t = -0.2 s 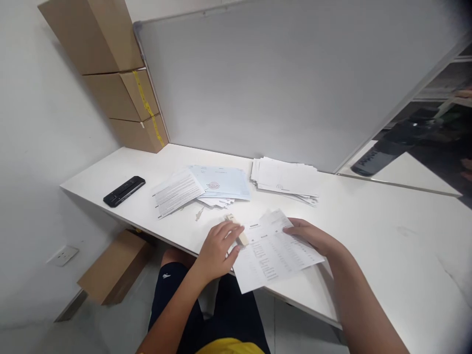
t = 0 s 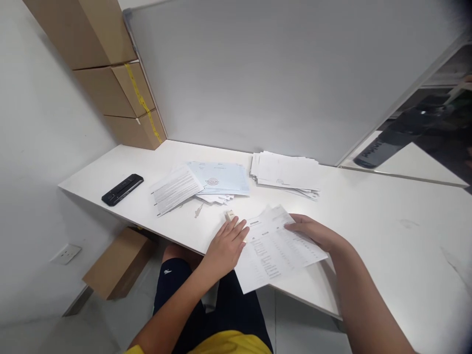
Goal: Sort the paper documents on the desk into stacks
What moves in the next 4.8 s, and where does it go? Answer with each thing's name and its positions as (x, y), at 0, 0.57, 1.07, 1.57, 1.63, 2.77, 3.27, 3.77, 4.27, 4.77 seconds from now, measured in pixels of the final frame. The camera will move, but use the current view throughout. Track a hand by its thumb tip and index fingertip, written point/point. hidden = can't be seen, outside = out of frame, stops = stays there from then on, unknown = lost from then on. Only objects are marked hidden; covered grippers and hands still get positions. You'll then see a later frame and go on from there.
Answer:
white papers with printed table: (277, 249) (286, 209) (285, 176) stops
cream stapler: (235, 224) (239, 227) (235, 225) (239, 240) (238, 235) stops
white papers with bold headings: (176, 190) (176, 190) (176, 190) (176, 190) (176, 190) (194, 233) (189, 239) (247, 252) (259, 249) (262, 248)
left hand: (245, 240)/(253, 226) (250, 249)/(253, 234) (248, 248)/(253, 232) (240, 242)/(238, 217) (223, 229)/(220, 207) (182, 264)/(193, 242) (180, 262)/(191, 248) (239, 268)/(245, 257) (256, 287)/(260, 264) (233, 252)/(231, 233)
right hand: (284, 224)/(276, 220) (305, 197)/(294, 195) (312, 176)/(315, 174) (271, 192)/(271, 193) (271, 193)/(272, 192) (265, 201)/(263, 208) (263, 202)/(262, 208) (256, 207)/(247, 204) (275, 224)/(273, 220) (293, 211)/(291, 203)

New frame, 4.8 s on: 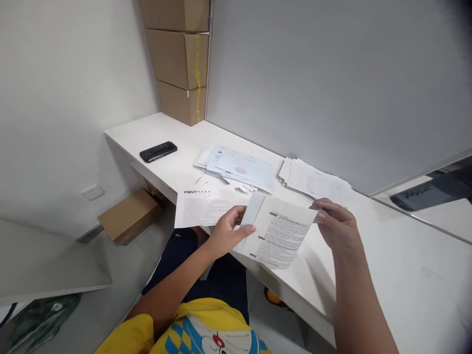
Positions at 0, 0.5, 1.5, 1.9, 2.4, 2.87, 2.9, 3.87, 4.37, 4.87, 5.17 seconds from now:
white papers with bold headings: (279, 232) (276, 232) (274, 264) (269, 265) (270, 244) (268, 241) (268, 241) (312, 186) stops
left hand: (254, 225)/(254, 211) (245, 238)/(245, 229) (239, 247)/(235, 243) (228, 233)/(234, 230) (263, 243)/(269, 218) (261, 246)/(264, 223) (261, 246)/(264, 223) (253, 232)/(261, 222) (245, 233)/(249, 207) (184, 222)/(177, 209) (209, 243)/(202, 228)
right hand: (318, 213)/(317, 205) (306, 217)/(306, 208) (290, 238)/(276, 226) (290, 235)/(285, 231) (291, 226)/(291, 225) (290, 222)/(291, 219) (290, 222)/(291, 219) (319, 171)/(322, 163) (252, 181)/(253, 169) (255, 178)/(252, 171) (251, 180)/(253, 170)

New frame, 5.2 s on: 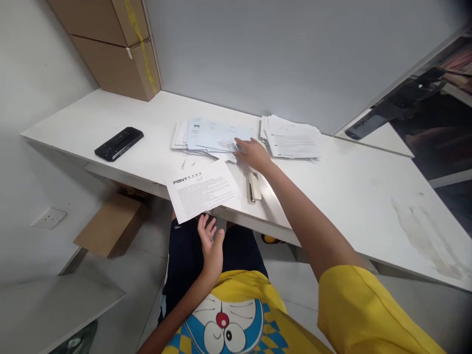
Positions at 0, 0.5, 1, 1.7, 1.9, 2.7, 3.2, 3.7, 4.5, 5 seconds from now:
white PONY letterhead sheet: (201, 191) (192, 211) (176, 243) hidden hidden hidden hidden hidden hidden hidden
pale blue sheet with red stamp: (220, 137) (197, 190) (198, 219) (266, 203) (277, 199) (256, 221) (271, 230) (268, 216) (270, 215) (272, 233)
left hand: (218, 226)/(203, 215) (203, 206)/(202, 201) (190, 240)/(185, 228) (219, 200)/(207, 184) (229, 200)/(222, 185) (224, 211)/(212, 194) (232, 215)/(225, 199) (233, 208)/(226, 196) (247, 221)/(243, 220) (239, 239)/(238, 238)
right hand: (236, 151)/(234, 140) (223, 210)/(211, 205) (233, 233)/(230, 221) (285, 217)/(283, 217) (288, 214)/(288, 208) (283, 221)/(282, 210) (295, 225)/(290, 212) (295, 213)/(292, 200) (251, 204)/(246, 197) (287, 255)/(273, 238)

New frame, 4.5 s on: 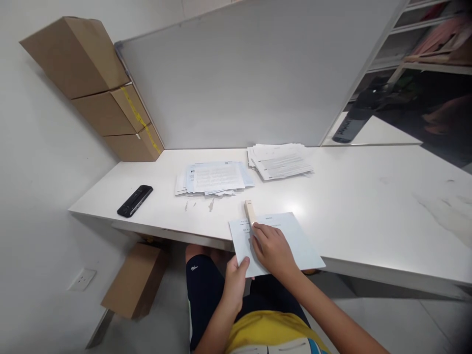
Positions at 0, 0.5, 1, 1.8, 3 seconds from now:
pale blue sheet with red stamp: (274, 243) (279, 264) (278, 160) (283, 161) (283, 161)
white papers with faint text: (218, 177) (218, 177) (219, 183) (226, 185) (201, 193)
left hand: (252, 253)/(252, 253) (245, 276)/(250, 274) (213, 196)/(220, 188) (212, 196)/(222, 189) (195, 212)/(195, 206)
right hand: (254, 234)/(249, 228) (310, 289)/(284, 270) (289, 171)/(278, 165) (262, 179)/(256, 179) (266, 176)/(255, 182)

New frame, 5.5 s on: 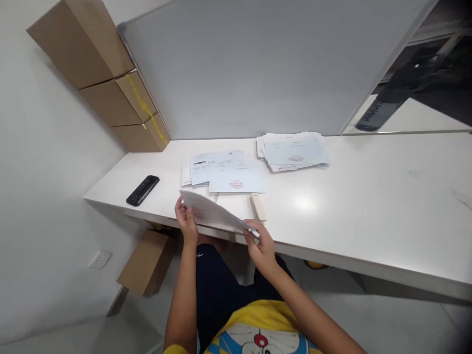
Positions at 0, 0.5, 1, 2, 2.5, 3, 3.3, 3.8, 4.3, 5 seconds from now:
white papers with faint text: (214, 213) (215, 215) (283, 247) hidden hidden (292, 152) stops
pale blue sheet with red stamp: (237, 179) (237, 179) (237, 179) (237, 179) (235, 180) (231, 180) (230, 195) (226, 232) (219, 224) (196, 224)
pale blue PONY letterhead sheet: (215, 165) (215, 165) (215, 165) (215, 165) (214, 168) (205, 178) (201, 199) (203, 211) (185, 217) hidden
left hand: (189, 209)/(180, 198) (188, 215)/(188, 212) (221, 234)/(222, 227) (261, 227)/(266, 210) (213, 192)/(213, 177) (203, 194)/(207, 182) (204, 220)/(205, 210) (196, 239)/(197, 231) (176, 241)/(162, 231) (178, 240)/(181, 238)
right hand: (244, 233)/(240, 226) (252, 230)/(246, 222) (314, 239)/(307, 219) unknown

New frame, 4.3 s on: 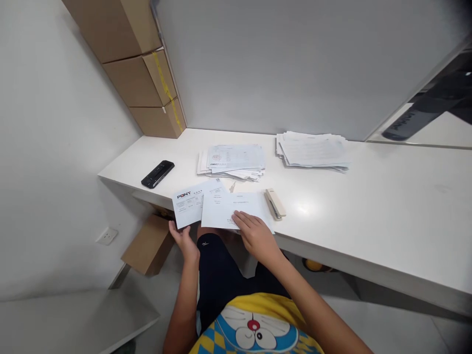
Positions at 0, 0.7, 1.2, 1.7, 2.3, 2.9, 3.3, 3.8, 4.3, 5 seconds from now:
pale blue sheet with red stamp: (235, 210) (212, 208) (218, 222) (243, 210) (299, 238) (309, 223) (311, 226) (346, 206) (330, 179) (314, 151)
left hand: (187, 223)/(175, 213) (192, 222)/(194, 220) (189, 221)/(188, 216) (216, 205)/(215, 199) (237, 233)/(235, 221) (285, 216)/(291, 207) (282, 221)/(291, 212) (225, 171)/(219, 157) (227, 178)/(228, 169) (223, 172)/(226, 175)
right hand: (243, 228)/(228, 216) (213, 235)/(207, 218) (251, 216)/(250, 202) (270, 219)/(274, 212) (331, 224)/(330, 206) (334, 213)/(331, 200) (330, 212)/(324, 200) (387, 186)/(388, 168) unknown

